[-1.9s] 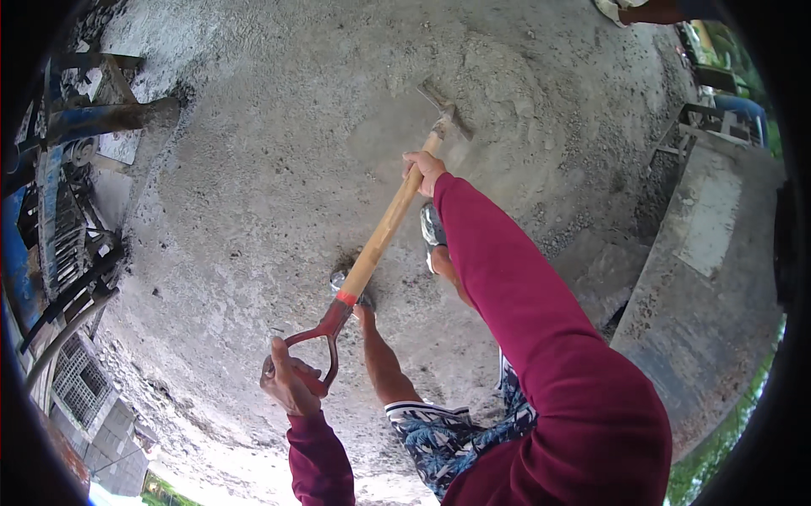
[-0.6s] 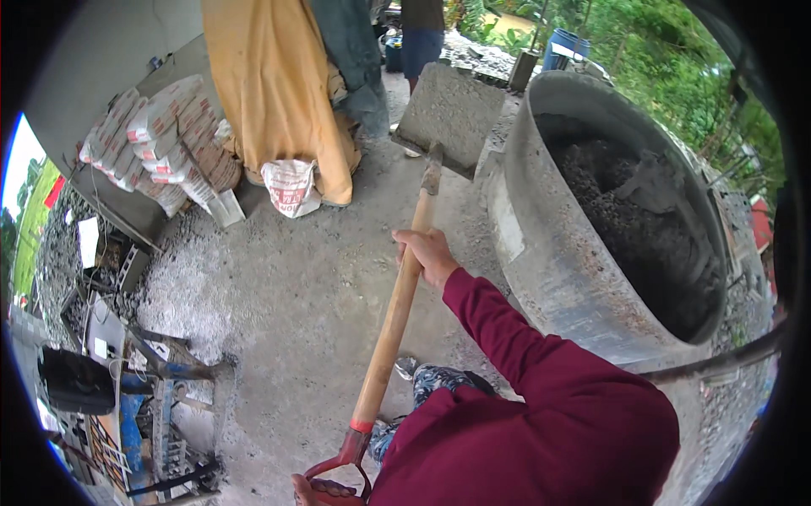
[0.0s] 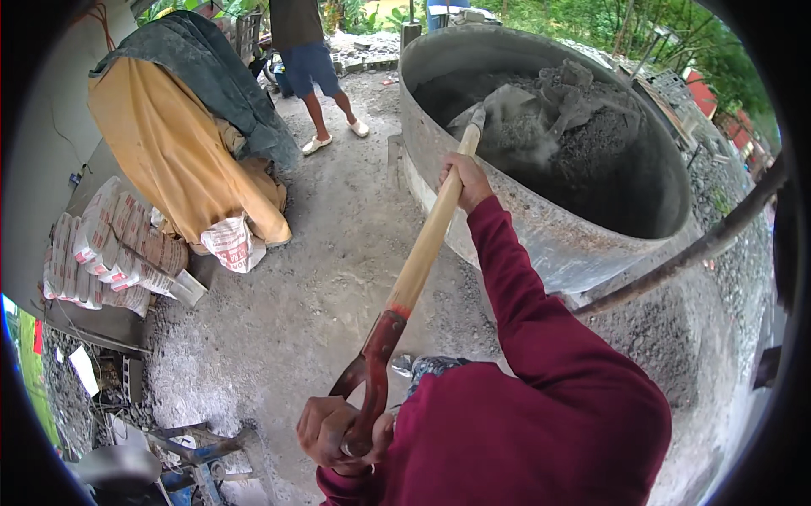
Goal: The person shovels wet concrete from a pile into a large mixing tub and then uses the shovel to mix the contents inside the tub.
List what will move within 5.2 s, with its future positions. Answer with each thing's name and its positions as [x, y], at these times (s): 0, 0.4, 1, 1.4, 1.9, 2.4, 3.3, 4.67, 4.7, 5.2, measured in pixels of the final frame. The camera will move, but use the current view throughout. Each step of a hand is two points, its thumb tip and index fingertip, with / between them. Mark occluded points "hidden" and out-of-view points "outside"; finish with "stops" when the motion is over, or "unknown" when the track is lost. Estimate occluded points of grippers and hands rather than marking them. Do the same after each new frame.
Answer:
shovel with wooden shaft and red D-handle: [433, 233] [407, 296] [369, 390] [404, 453] [398, 365] [406, 379] [407, 255] [279, 320] [273, 326] [254, 424]
left hand: [384, 411]/[354, 412] [369, 452]/[335, 452] outside/[393, 505] outside [400, 446]/[417, 443] [415, 481]/[435, 475] [342, 486]/[380, 479] [241, 424]/[263, 423] [239, 430]/[259, 430] [187, 470]/[202, 477]
right hand: [447, 155]/[448, 161] [442, 186]/[450, 195] [348, 341]/[357, 339] [401, 442]/[403, 441] [391, 349]/[393, 349] [396, 364]/[399, 363] [381, 165]/[388, 172] [293, 240]/[302, 242] [286, 257]/[293, 259] [266, 412]/[269, 414]

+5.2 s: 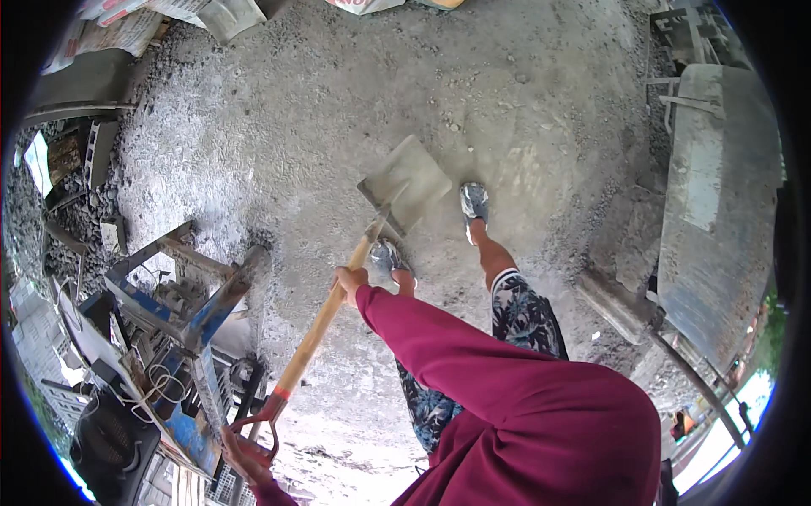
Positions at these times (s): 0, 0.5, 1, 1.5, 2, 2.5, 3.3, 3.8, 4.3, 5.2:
shovel with wooden shaft and red D-handle: [332, 306] [429, 192] [472, 218] [678, 167] hidden hidden [598, 101] [286, 169] [432, 108] hidden
left hand: [222, 428]/[242, 425] [291, 288]/[312, 314] [343, 341]/[364, 356] [367, 472]/[419, 454] unknown
right hand: [339, 266]/[341, 270] [431, 170]/[431, 173] [470, 188]/[471, 192] [676, 116]/[671, 124] unknown

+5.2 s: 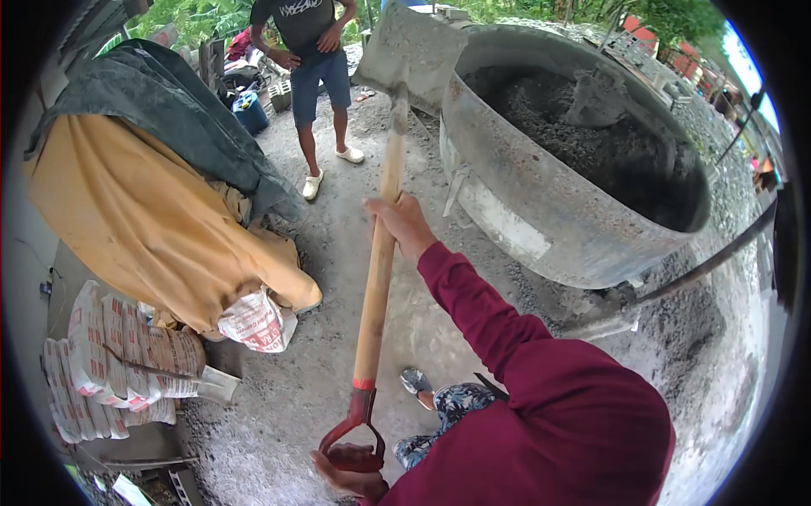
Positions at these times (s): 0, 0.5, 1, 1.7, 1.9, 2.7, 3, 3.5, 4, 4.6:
shovel with wooden shaft and red D-handle: [383, 253] [577, 341] [538, 427] [549, 384] [542, 367] [566, 365] [625, 323] [649, 293] [603, 362] [517, 469]
left hand: [313, 457]/[347, 452] [544, 502]/[511, 496] outside/[581, 502] [598, 448]/[609, 434] [585, 427]/[594, 415] [628, 457]/[635, 440] [659, 452]/[660, 432] [663, 439]/[636, 443] [574, 486]/[568, 467] outside
right hand: [363, 205]/[373, 211] [563, 232]/[557, 235] [518, 425]/[520, 415] [536, 385]/[538, 384] [524, 363]/[526, 362] [531, 361]/[536, 361] [578, 303]/[573, 301] [613, 243]/[608, 245] [588, 306]/[588, 301] [502, 468]/[505, 466]

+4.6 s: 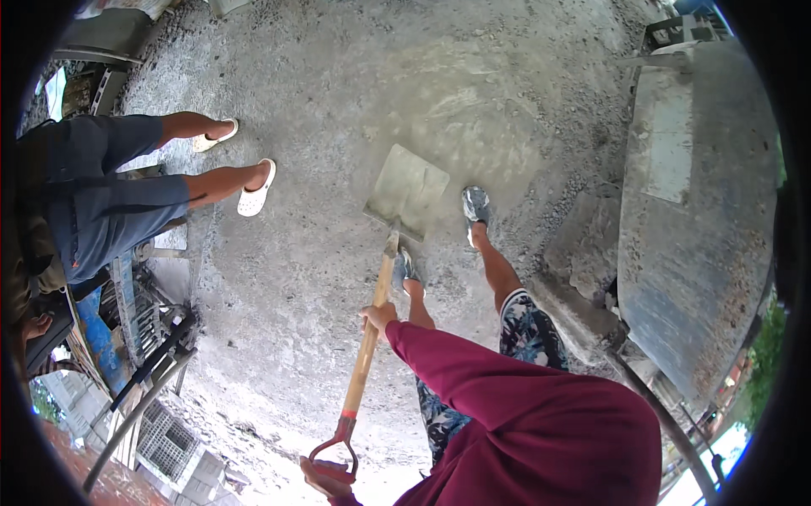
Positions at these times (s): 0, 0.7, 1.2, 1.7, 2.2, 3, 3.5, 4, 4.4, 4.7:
shovel with wooden shaft and red D-handle: [373, 329] [451, 216] [540, 181] hidden [650, 244] [470, 246] [553, 153] [754, 149] [745, 307] [681, 263]
left hand: [297, 459]/[326, 460] [373, 339]/[400, 350] [401, 377]/[436, 379] outside/[547, 450] [368, 411]/[407, 399] [400, 381]/[429, 391] [479, 268]/[500, 281] [572, 342]/[577, 327] [534, 471]/[515, 442] [426, 391]/[447, 378]
right hand: [361, 307]/[364, 310] [442, 198]/[443, 202] [522, 143]/[524, 154] unknown

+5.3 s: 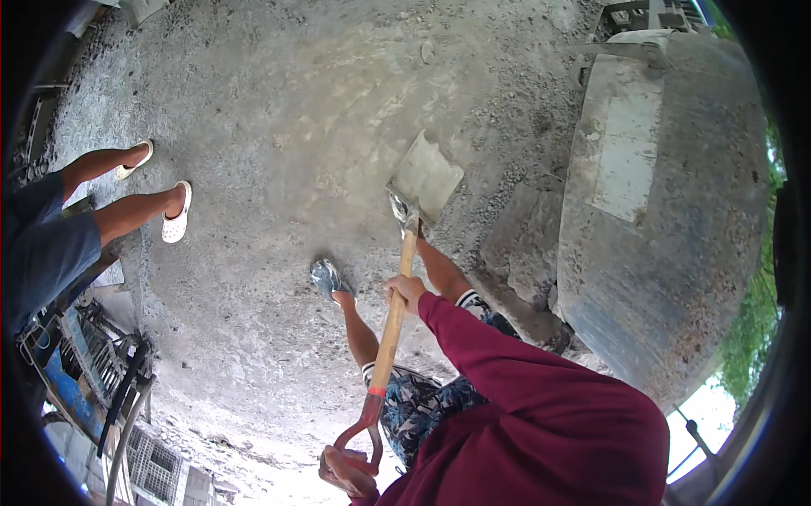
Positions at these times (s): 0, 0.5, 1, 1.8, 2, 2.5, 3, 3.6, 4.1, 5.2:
shovel with wooden shaft and red D-handle: [397, 310] [490, 184] [589, 108] [478, 276] [327, 260] [358, 170] [471, 34] hidden [689, 21] outside
left hand: [328, 448]/[355, 452] [421, 284]/[444, 299] [406, 348]/[442, 351] [257, 439]/[294, 434] [232, 436]/[266, 441] [224, 371]/[283, 383] [365, 139]/[399, 160] unknown
right hand: [385, 281]/[388, 284] [481, 157]/[485, 159] [570, 33]/[573, 44] [492, 137]/[496, 145] [332, 195]/[338, 199] [348, 171]/[351, 173] [461, 28]/[466, 32] unknown

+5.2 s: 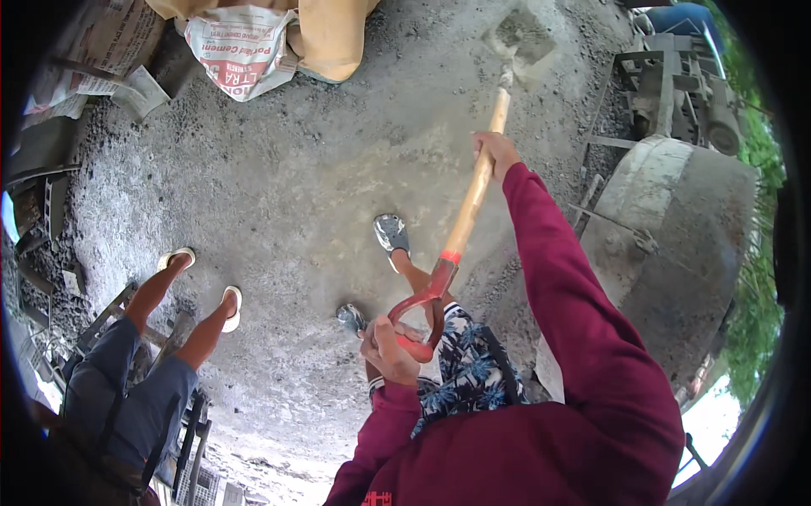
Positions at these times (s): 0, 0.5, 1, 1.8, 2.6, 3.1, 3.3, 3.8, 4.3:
shovel with wooden shaft and red D-handle: [480, 180] [630, 417] [443, 357] [531, 200] [626, 404] [354, 351] [371, 326] [375, 313] [402, 302]
left hand: [381, 323]/[403, 338] [407, 475]/[411, 462] [318, 462]/[336, 463] [465, 297]/[476, 314] [394, 472]/[399, 462] [279, 472]/[301, 479] [298, 470]/[322, 479] [305, 465]/[327, 475] [339, 438]/[361, 446]
right hand: [478, 137]/[482, 142] [727, 321]/[715, 330] [448, 302]/[451, 306] [516, 172]/[518, 174] [705, 301]/[697, 312] [348, 307]/[352, 310] [354, 297]/[358, 298] [359, 284]/[362, 285] [388, 260]/[391, 260]

